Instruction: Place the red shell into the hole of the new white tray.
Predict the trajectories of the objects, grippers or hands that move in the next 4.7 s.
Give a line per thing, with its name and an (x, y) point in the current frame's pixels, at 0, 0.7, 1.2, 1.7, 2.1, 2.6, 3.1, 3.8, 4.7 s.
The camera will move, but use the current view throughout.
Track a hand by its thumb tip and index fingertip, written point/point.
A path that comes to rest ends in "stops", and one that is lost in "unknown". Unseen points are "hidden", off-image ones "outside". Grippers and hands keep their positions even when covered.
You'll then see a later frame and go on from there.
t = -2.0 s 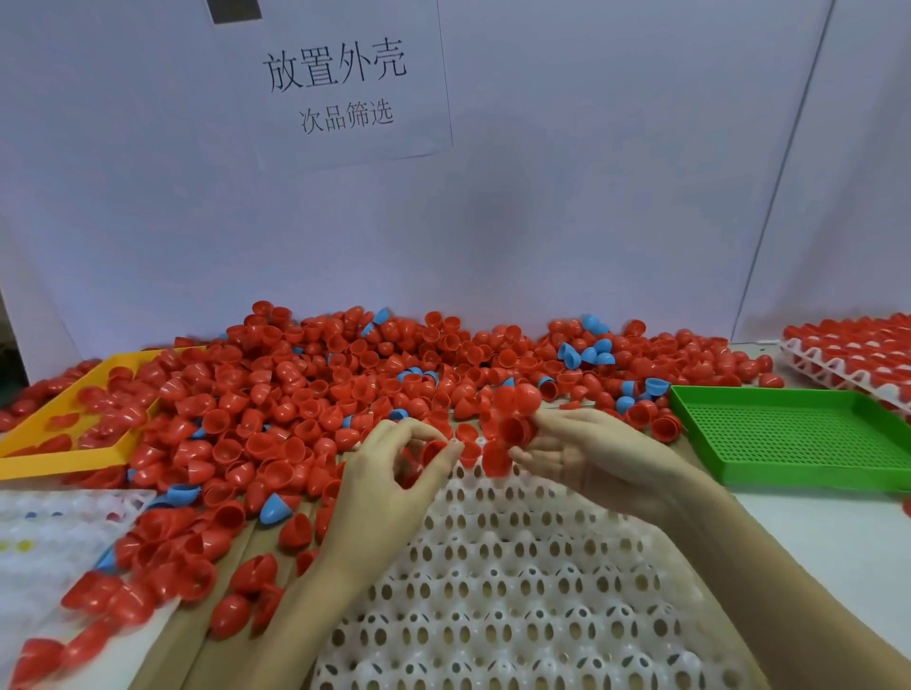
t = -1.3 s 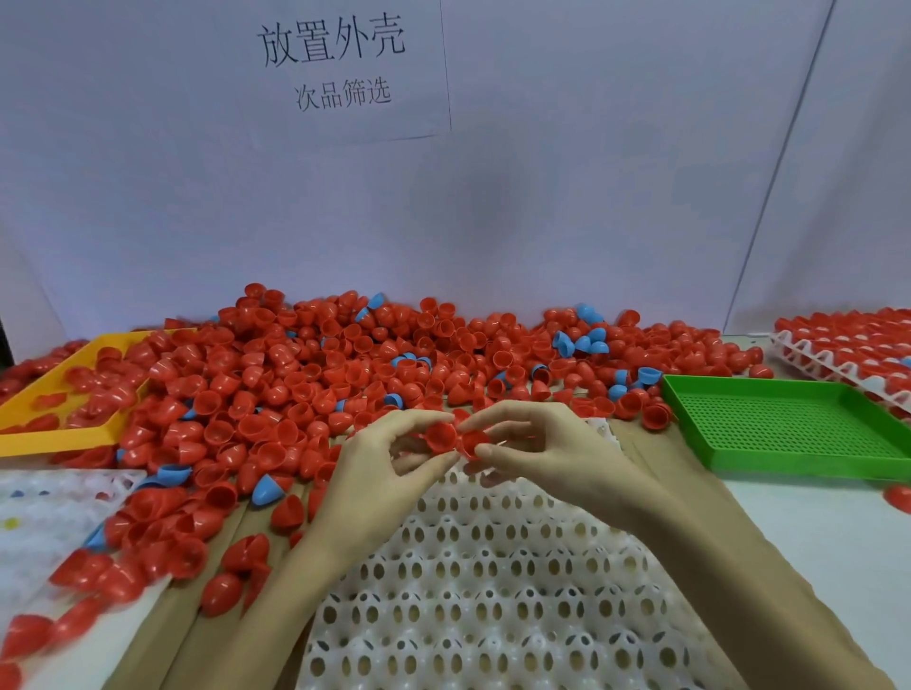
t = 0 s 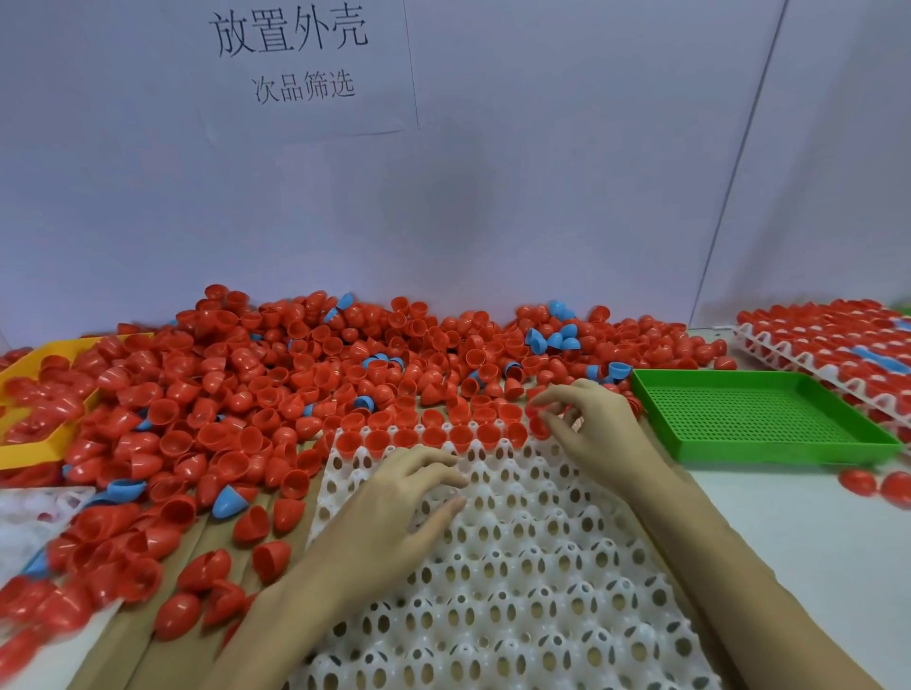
red plastic shell: (541, 427) (512, 429) (512, 429) hidden hidden hidden hidden hidden hidden
red plastic shell: hidden hidden (477, 364) (452, 397) (436, 440) (443, 432) (443, 434) hidden hidden
red plastic shell: hidden hidden hidden hidden (452, 444) (463, 441) (515, 427) (563, 415) (557, 428)
left hand: (463, 497)/(472, 480) (466, 496)/(473, 486) (463, 489)/(470, 479) (440, 446)/(429, 394) (448, 456)/(433, 422) (436, 435)/(437, 417) (422, 420)/(448, 455) (467, 457)/(487, 497) (423, 447)/(418, 477)
right hand: (542, 412)/(530, 399) (542, 394)/(532, 390) (480, 375)/(466, 354) (469, 415)/(458, 380) (460, 470)/(457, 430) (481, 434)/(470, 453) (498, 414)/(489, 413) (578, 408)/(563, 399) (497, 351)/(488, 325)

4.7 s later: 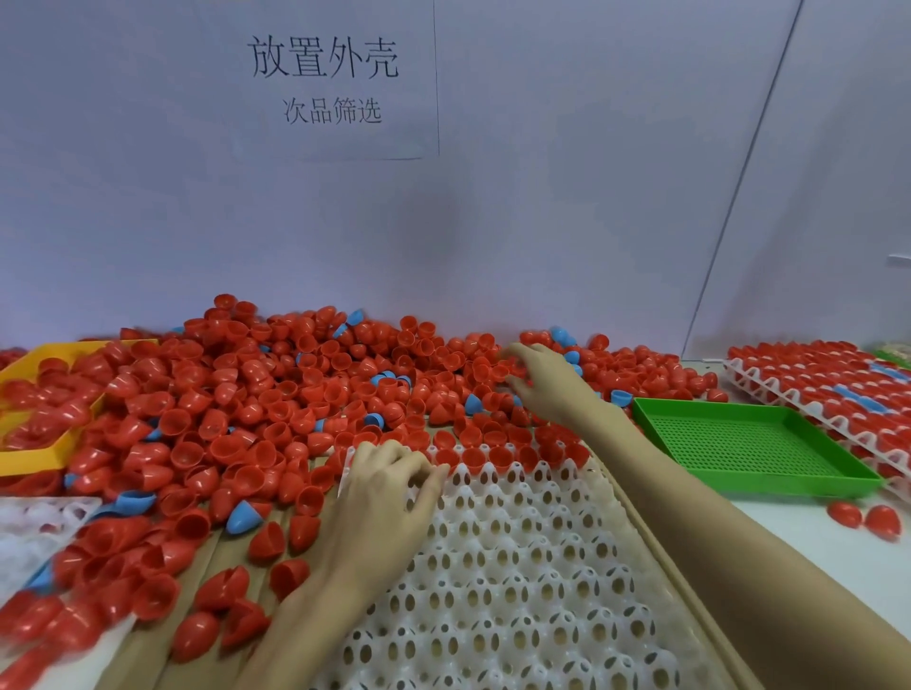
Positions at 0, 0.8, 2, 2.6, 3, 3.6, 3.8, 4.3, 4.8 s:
red plastic shell: (510, 368) (467, 420) (473, 446) (465, 475) (354, 492) (354, 507) stops
left hand: (447, 467)/(439, 497) (455, 457)/(438, 426) (438, 452)/(431, 443) (462, 467)/(459, 451) (347, 488)/(363, 473) (349, 474)/(363, 470) (329, 439)/(341, 443) (343, 397)/(351, 385) (461, 431)/(463, 391)
right hand: (508, 375)/(499, 349) (472, 412)/(464, 389) (467, 470)/(465, 433) (458, 510)/(454, 456) (493, 465)/(476, 440) (497, 461)/(479, 442) (499, 458)/(479, 439) (502, 452)/(485, 438) (496, 438)/(481, 419)

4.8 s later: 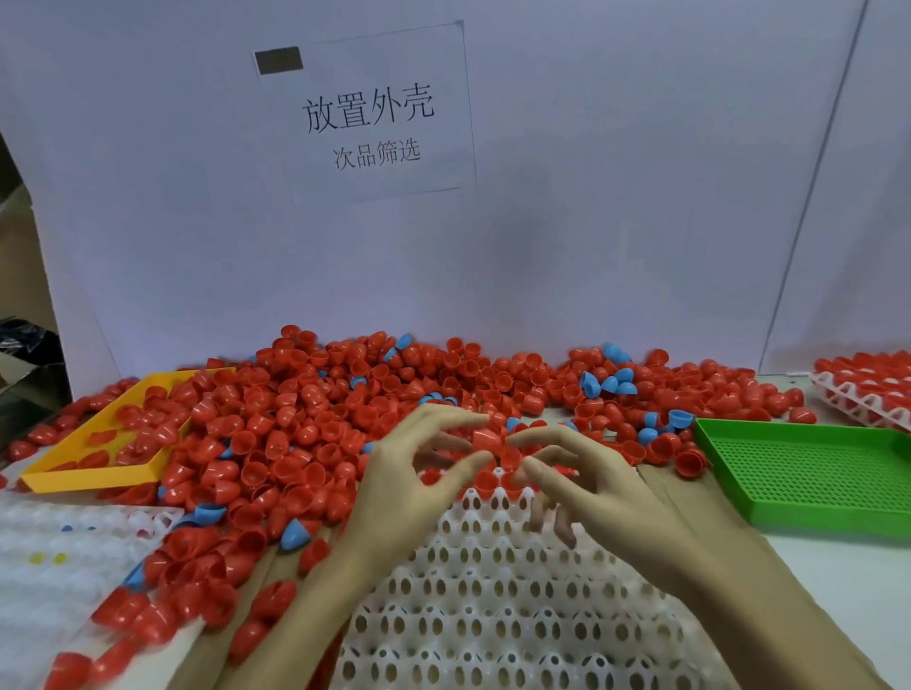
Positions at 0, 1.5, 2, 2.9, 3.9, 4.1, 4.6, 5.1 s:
red plastic shell: (487, 441) (478, 491) (422, 529) stops
red plastic shell: hidden hidden hidden hidden hidden hidden (370, 453) (452, 523)
left hand: (489, 456)/(490, 416) (477, 485)/(482, 460) (431, 503)/(435, 489) (353, 457)/(363, 444) (351, 445)/(358, 443) (338, 457)/(326, 440) (392, 468)/(376, 438) (499, 538)/(493, 471)
right hand: (524, 463)/(511, 443) (549, 476)/(518, 458) (542, 481)/(514, 467) (543, 481)/(518, 467) (541, 491)/(512, 477) (541, 490)/(512, 478) (530, 496)/(505, 484) (494, 541)/(480, 497)

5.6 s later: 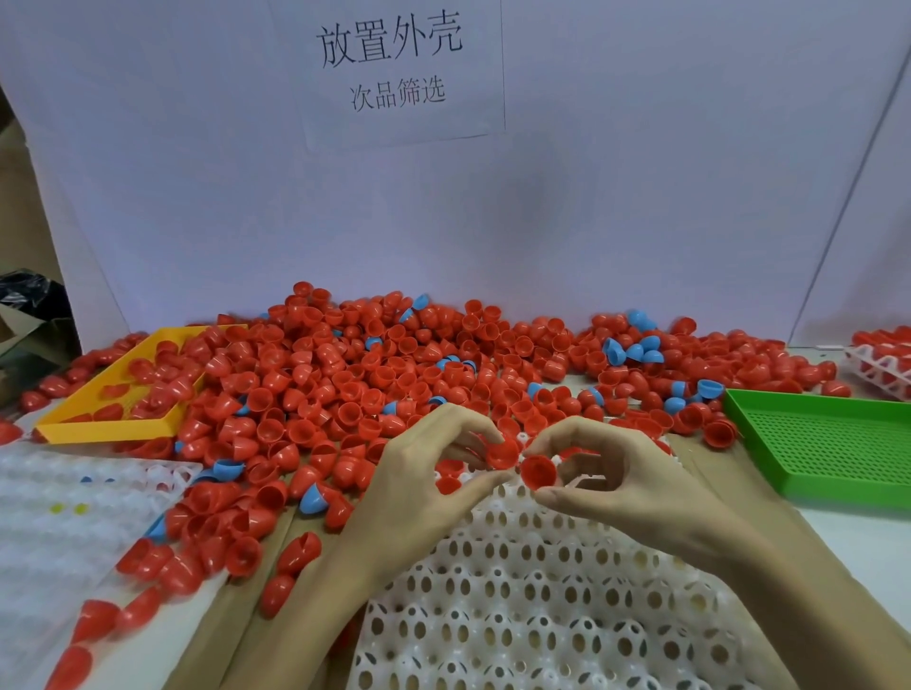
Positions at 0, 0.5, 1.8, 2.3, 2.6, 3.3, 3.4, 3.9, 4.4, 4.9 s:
red plastic shell: (501, 452) (500, 470) (487, 455) (475, 489) stops
red plastic shell: hidden hidden hidden hidden hidden hidden hidden hidden (348, 340) (517, 466)
left hand: (512, 470)/(500, 438) (506, 446)/(516, 451) (477, 451)/(481, 447) (495, 479)/(491, 471) (412, 424)/(407, 415) (344, 418)/(363, 365) (339, 418)/(359, 368) (348, 398)/(363, 366) (354, 345)/(351, 324) (528, 482)/(527, 442)
right hand: (534, 495)/(528, 455) (547, 443)/(543, 482) (543, 466)/(523, 442) (554, 454)/(533, 447) (558, 451)/(536, 450) (557, 454)/(535, 461) (558, 452)/(536, 458) (563, 447)/(541, 451) (568, 442)/(547, 449) (536, 472)/(539, 449)

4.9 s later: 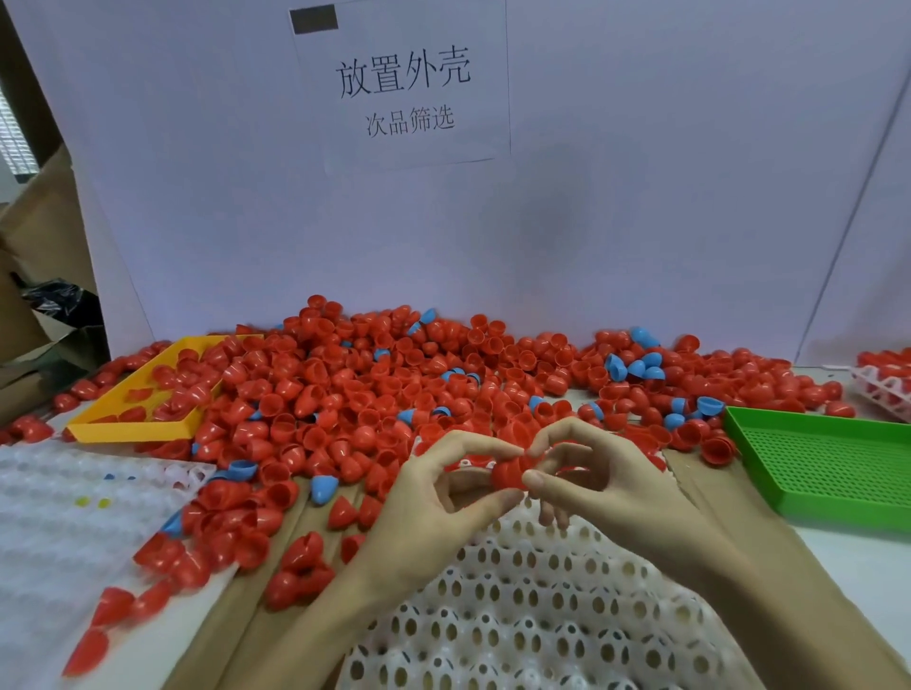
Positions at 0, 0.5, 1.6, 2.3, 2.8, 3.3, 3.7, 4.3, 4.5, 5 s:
red plastic shell: (510, 474) (375, 413) (489, 456) (510, 497) stops
red plastic shell: hidden hidden hidden hidden hidden hidden (520, 394) (514, 426) (505, 422) hidden
red plastic shell: hidden hidden hidden hidden hidden hidden hidden (559, 433) (571, 414) hidden
left hand: (518, 489)/(518, 450) (389, 425)/(386, 389) (491, 482)/(496, 466) (517, 510)/(518, 503) (509, 484)/(514, 468) (459, 388)/(456, 384) (517, 401)/(518, 395) (515, 434)/(516, 430) (504, 427)/(510, 427) (417, 425)/(414, 396)
right hand: (525, 479)/(530, 458) (536, 459)/(532, 463) (541, 455)/(535, 437) (562, 451)/(547, 433) (571, 448)/(551, 446) (577, 443)/(559, 439) (568, 436)/(561, 412) (566, 432)/(554, 438) (585, 419)/(565, 411) (596, 424)/(580, 405)

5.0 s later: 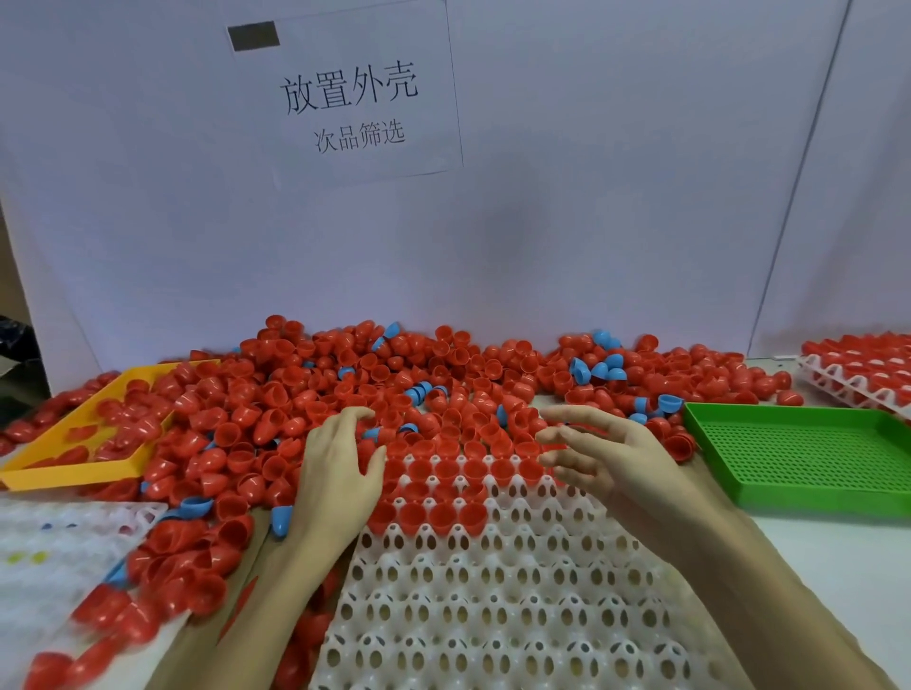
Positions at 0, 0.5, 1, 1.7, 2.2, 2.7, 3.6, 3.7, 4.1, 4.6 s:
red plastic shell: hidden (519, 398) (475, 474) (512, 496) (505, 520) stops
red plastic shell: hidden hidden hidden hidden hidden hidden hidden (449, 358) (468, 409) (458, 418)
left hand: (380, 445)/(376, 415) (510, 404)/(525, 399) (494, 477)/(484, 470) (473, 486)/(471, 456) (482, 507)/(480, 503) (454, 458)/(461, 456) (441, 385)/(454, 363) (438, 387)/(452, 367) (469, 445)/(478, 424) (468, 460)/(474, 437)
right hand: (557, 432)/(540, 413) (565, 428)/(548, 417) (548, 434)/(531, 427) (514, 490)/(495, 476) (502, 499)/(498, 496) (502, 490)/(492, 492) (518, 463)/(503, 467) (517, 464)/(504, 470) (538, 447)/(523, 444) (528, 434)/(525, 380)

